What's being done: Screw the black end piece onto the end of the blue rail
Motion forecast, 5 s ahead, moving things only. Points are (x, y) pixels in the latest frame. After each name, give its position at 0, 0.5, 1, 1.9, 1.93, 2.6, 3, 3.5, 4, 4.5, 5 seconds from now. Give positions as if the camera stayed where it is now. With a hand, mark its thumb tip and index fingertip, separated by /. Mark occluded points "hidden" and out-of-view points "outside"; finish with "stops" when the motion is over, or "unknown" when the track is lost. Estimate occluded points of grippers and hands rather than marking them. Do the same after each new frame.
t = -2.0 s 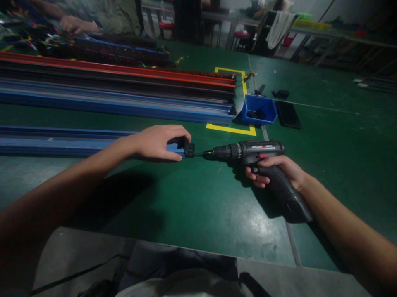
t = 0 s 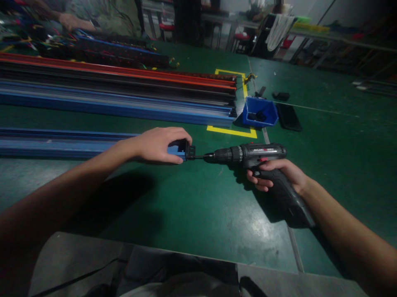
right hand: (260, 168)/(250, 172) (263, 171)/(250, 176) (261, 173)/(254, 177) (262, 172)/(255, 179) (262, 173)/(255, 179) (261, 173)/(252, 178) (262, 173)/(255, 179) (261, 173)/(254, 179) stops

